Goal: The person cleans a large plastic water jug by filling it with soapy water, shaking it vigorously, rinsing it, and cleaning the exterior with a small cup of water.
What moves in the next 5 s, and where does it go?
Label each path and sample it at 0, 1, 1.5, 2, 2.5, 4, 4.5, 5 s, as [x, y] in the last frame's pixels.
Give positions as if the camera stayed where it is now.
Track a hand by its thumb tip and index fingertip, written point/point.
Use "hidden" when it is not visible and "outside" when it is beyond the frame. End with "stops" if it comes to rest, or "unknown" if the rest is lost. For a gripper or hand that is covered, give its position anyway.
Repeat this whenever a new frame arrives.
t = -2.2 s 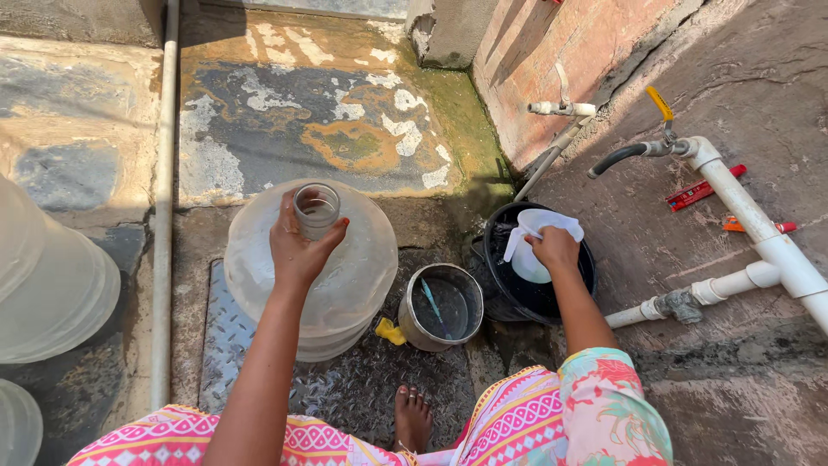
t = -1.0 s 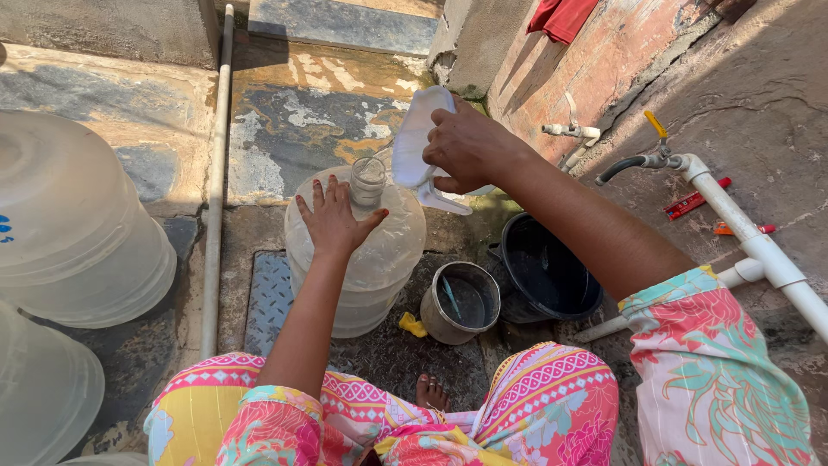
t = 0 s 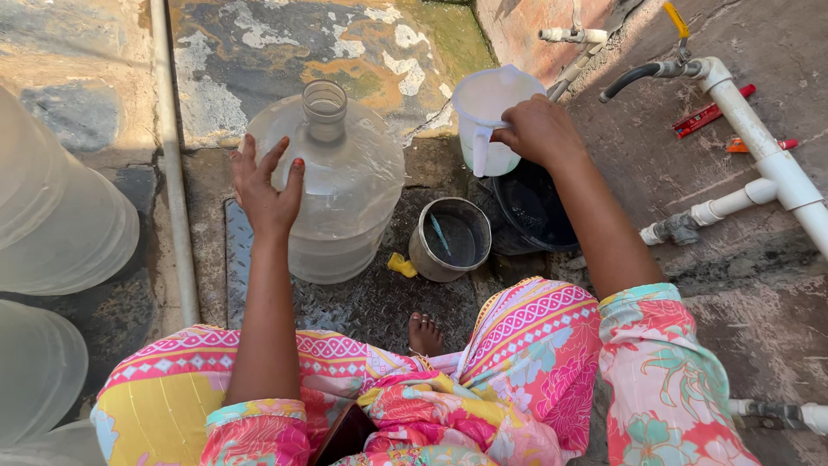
large clear plastic water jug: [323, 185] [362, 119] [325, 72] [327, 81] [357, 78] [321, 198] [341, 115] [304, 131]
white plastic mug with handle: [495, 119] [586, 183] stops
left hand: [301, 162]/[286, 139] [247, 210]/[263, 205] [220, 224]/[230, 188] [187, 218]/[195, 176] [118, 90]/[150, 51] [172, 108]/[159, 159] [105, 91]/[177, 86] [78, 83]/[111, 116]
right hand: [493, 139]/[513, 132] outside unknown

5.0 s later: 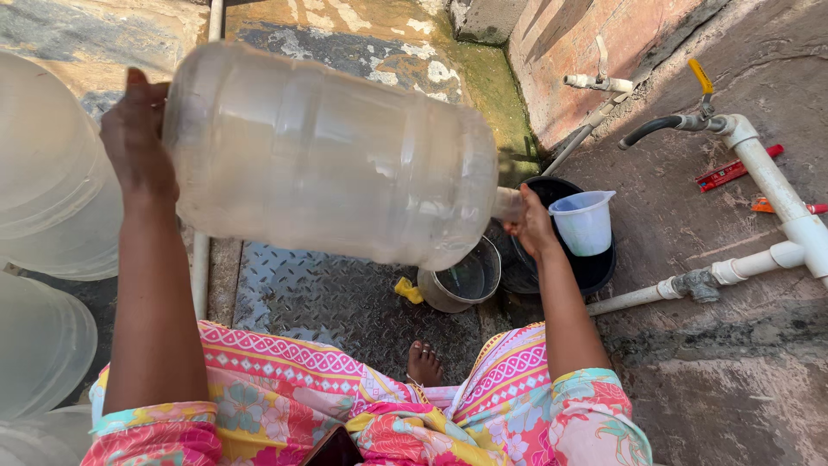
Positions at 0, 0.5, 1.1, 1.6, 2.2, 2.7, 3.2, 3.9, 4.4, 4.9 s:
large clear plastic water jug: [333, 155] [356, 139] [317, 94] [363, 126] [378, 92] [363, 221] [349, 88] [335, 121] [567, 134] [621, 88]
left hand: [144, 100]/[166, 129] [249, 124]/[224, 123] [149, 125]/[149, 84] [256, 141]/[216, 113] [113, 97]/[182, 94] [278, 162]/[236, 180] [128, 134]/[129, 83] [236, 91]/[194, 66] [576, 174]/outside [452, 233]/[440, 191]
right hand: [523, 189]/[504, 201] [531, 197]/[508, 202] [554, 179]/[541, 172] [543, 192]/[520, 199] [601, 181]/[584, 168] [532, 201]/[513, 230] [583, 188]/[565, 182] [516, 202]/[493, 203] [459, 206]/[437, 191] [478, 186]/[457, 172]

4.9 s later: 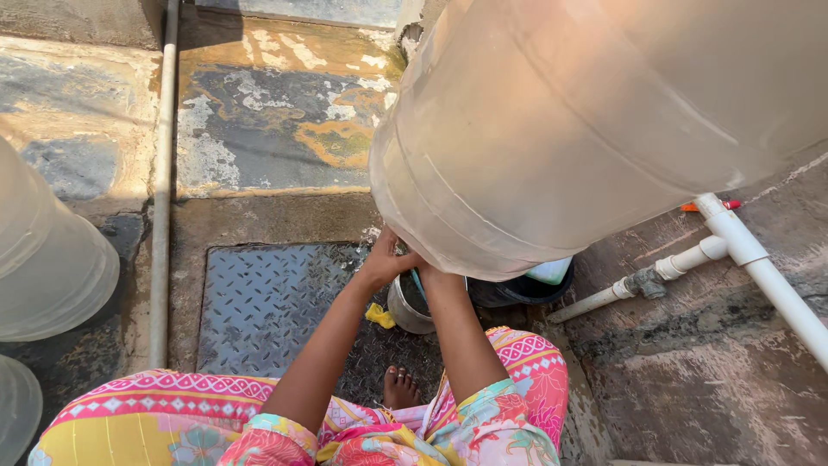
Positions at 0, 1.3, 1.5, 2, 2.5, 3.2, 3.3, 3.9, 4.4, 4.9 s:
large clear plastic water jug: [569, 110] [437, 100] [438, 53] [446, 45] [471, 90] [327, 79] [450, 93] [284, 98] [526, 104] [249, 86]
left hand: [421, 247]/[409, 208] [354, 218]/[371, 213] [349, 211]/[368, 205] [354, 206]/[374, 202] [364, 198]/[377, 198] [233, 118]/[271, 106] [279, 135]/[300, 115] [181, 117]/[237, 115] [284, 139]/[316, 105] [180, 125]/[228, 107]
right hand: [446, 202]/[426, 189] [379, 215]/[368, 213] [400, 177]/[386, 173] [392, 175]/[381, 170] [396, 209]/[390, 201] [387, 238]/[398, 215] [392, 237]/[403, 215] [384, 249]/[392, 222] [390, 241]/[394, 228] [372, 238]/[389, 203]

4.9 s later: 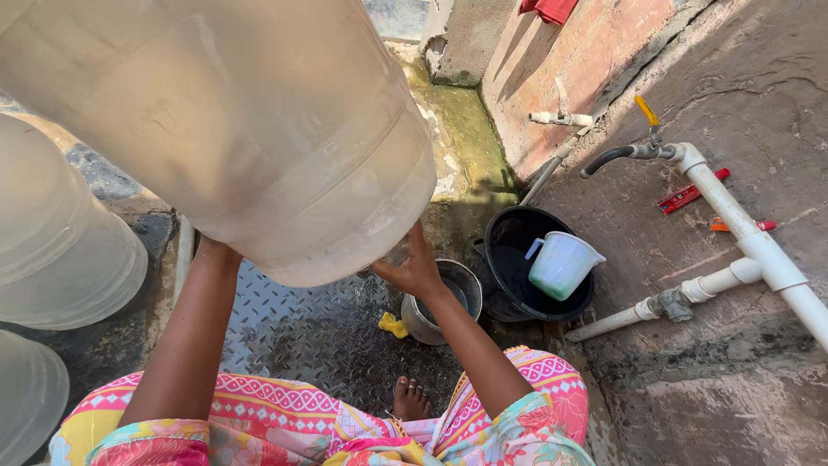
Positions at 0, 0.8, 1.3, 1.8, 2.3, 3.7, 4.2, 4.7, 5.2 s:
large clear plastic water jug: [252, 116] [256, 133] [482, 108] [245, 137] [476, 124] [464, 124] [483, 118] [409, 100] [454, 78]
left hand: [183, 157]/[233, 137] [142, 151]/[207, 124] [283, 169]/[287, 142] [171, 143]/[211, 125] [239, 147]/[277, 119] [259, 179]/[280, 129] [359, 225]/[384, 226] [366, 209]/[383, 205] [363, 203]/[383, 207]
right hand: [376, 261]/[393, 225] [376, 281]/[379, 251] [399, 260]/[406, 242] [386, 257]/[402, 230] [417, 250]/[429, 225] [388, 240]/[402, 214] [365, 244]/[375, 228] [359, 234]/[377, 207] [369, 207]/[377, 198]

